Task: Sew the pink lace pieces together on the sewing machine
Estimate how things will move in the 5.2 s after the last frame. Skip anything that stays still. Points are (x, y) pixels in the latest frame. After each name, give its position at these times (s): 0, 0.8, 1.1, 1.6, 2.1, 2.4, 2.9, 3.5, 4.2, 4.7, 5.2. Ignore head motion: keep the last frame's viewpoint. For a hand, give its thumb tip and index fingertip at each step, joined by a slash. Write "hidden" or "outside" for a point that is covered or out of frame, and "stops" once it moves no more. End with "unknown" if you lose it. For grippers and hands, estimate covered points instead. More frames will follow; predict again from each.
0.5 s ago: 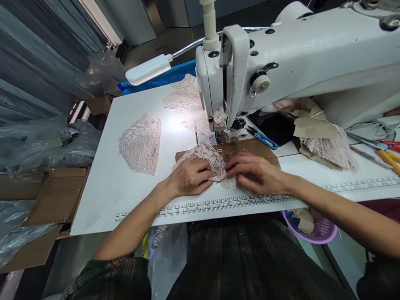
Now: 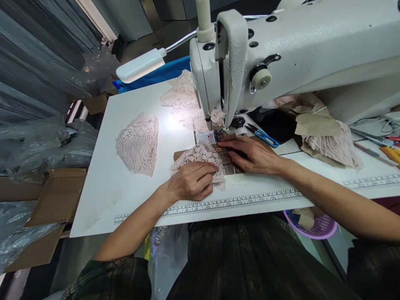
left hand: (211, 182)/(212, 184) (211, 183)/(211, 182) (213, 184)/(214, 184) (213, 184)/(214, 184) (216, 191)/(215, 182) (216, 177)/(214, 155) (217, 176)/(213, 157) (217, 174)/(216, 155) (214, 161)/(217, 146) (214, 161)/(217, 146) (215, 164)/(217, 146)
right hand: (231, 156)/(217, 148) (231, 158)/(215, 156) (232, 161)/(218, 160) (239, 157)/(229, 161) (233, 168)/(218, 165) (234, 167)/(218, 166) (233, 168)/(218, 166) (233, 167)/(218, 164) (230, 159)/(217, 154) stops

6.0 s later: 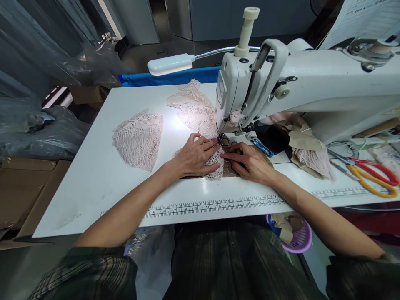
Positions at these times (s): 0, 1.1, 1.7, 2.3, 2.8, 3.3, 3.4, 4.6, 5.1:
pink lace piece: (205, 158) (206, 157) (206, 158) (206, 155) (205, 152) (205, 143) (207, 139) (206, 144) (205, 146)
left hand: (219, 166)/(220, 149) (220, 166)/(221, 149) (220, 164)/(221, 151) (218, 160)/(220, 148) (220, 155)/(218, 142) (211, 147)/(210, 152) (203, 134)/(199, 142) (220, 161)/(224, 157) (220, 168)/(220, 167)
right hand: (233, 163)/(220, 158) (232, 163)/(221, 158) (234, 162)/(221, 157) (231, 158)/(220, 151) (234, 152)/(226, 143) (238, 152)/(231, 149) (234, 157)/(225, 151) (234, 169)/(221, 169) (243, 157)/(231, 160)

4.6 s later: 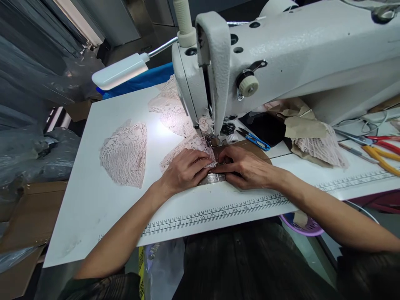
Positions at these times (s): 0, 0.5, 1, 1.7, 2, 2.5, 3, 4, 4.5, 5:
left hand: (209, 168)/(212, 163) (210, 175)/(210, 173) (213, 175)/(214, 173) (208, 170)/(209, 169) (207, 170)/(210, 167) (209, 173)/(213, 170) (210, 172)/(214, 170) (209, 165)/(211, 162) (205, 159)/(208, 159) (209, 166)/(211, 164)
right hand: (226, 174)/(212, 175) (234, 160)/(221, 165) (229, 167)/(214, 165) (227, 172)/(213, 172) (226, 172)/(215, 173) (227, 172)/(215, 174) (225, 162)/(211, 160) (230, 152)/(218, 152) (223, 165)/(207, 161) (225, 168)/(211, 166)

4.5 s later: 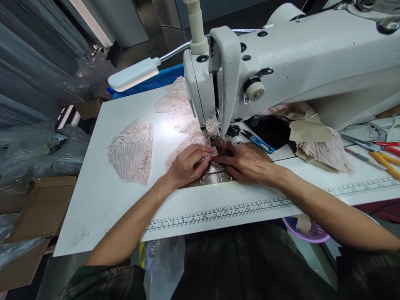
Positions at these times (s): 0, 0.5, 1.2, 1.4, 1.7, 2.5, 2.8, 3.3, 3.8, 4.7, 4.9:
pink lace piece: (191, 147) (194, 147) (194, 149) (194, 149) (193, 149) (186, 147) (184, 146) (184, 145) (183, 140) (181, 118) (181, 114)
left hand: (209, 160)/(212, 159) (212, 166)/(214, 164) (212, 165)/(214, 165) (212, 166)/(214, 166) (214, 171)/(216, 167) (213, 170)/(214, 160) (211, 167)/(213, 157) (212, 165)/(212, 152) (213, 165)/(211, 148) unknown
right hand: (226, 166)/(211, 162) (229, 168)/(215, 167) (228, 161)/(214, 154) (228, 161)/(214, 154) (227, 163)/(213, 158) (226, 159)/(212, 150) (226, 159)/(214, 151) (227, 159)/(215, 150) (230, 139)/(235, 149) (231, 152)/(226, 152) (232, 156)/(227, 154)

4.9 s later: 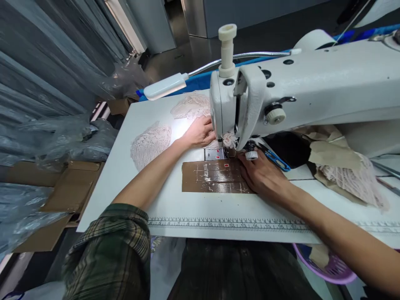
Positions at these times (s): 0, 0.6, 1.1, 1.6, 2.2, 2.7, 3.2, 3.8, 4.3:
pink lace piece: (200, 122) (199, 137) stops
pink lace piece: (150, 145) (149, 154) (169, 178) (182, 183) (222, 206) (214, 210) (206, 183) (202, 183) (197, 183)
left hand: (218, 133)/(220, 131) (159, 159)/(158, 153) (173, 177)/(173, 178) (178, 162)/(177, 166) (231, 193)/(231, 181) (196, 171)/(198, 165) (214, 148)/(213, 148) (223, 195)/(227, 168) (220, 187)/(224, 181)
right hand: (244, 168)/(239, 164) (221, 213)/(220, 214) (223, 209)/(217, 209) (225, 206)/(220, 207) (227, 204)/(217, 192) (231, 199)/(225, 197) (234, 165)/(239, 171) (237, 175)/(241, 171) (226, 188)/(221, 185)

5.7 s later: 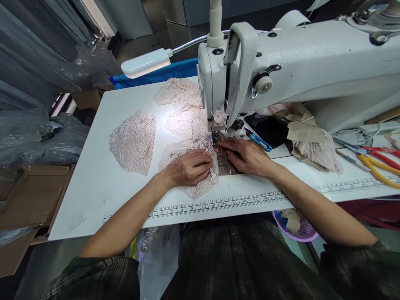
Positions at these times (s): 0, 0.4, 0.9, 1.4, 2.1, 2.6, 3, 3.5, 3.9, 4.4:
left hand: (209, 171)/(212, 171) (210, 171)/(215, 169) (210, 173)/(213, 170) (210, 161)/(212, 151) (213, 161)/(213, 148) (210, 158)/(214, 147) stops
right hand: (228, 154)/(216, 146) (227, 160)/(213, 156) (225, 164)/(212, 161) (225, 166)/(213, 162) (225, 165)/(213, 161) (224, 162)/(213, 158) stops

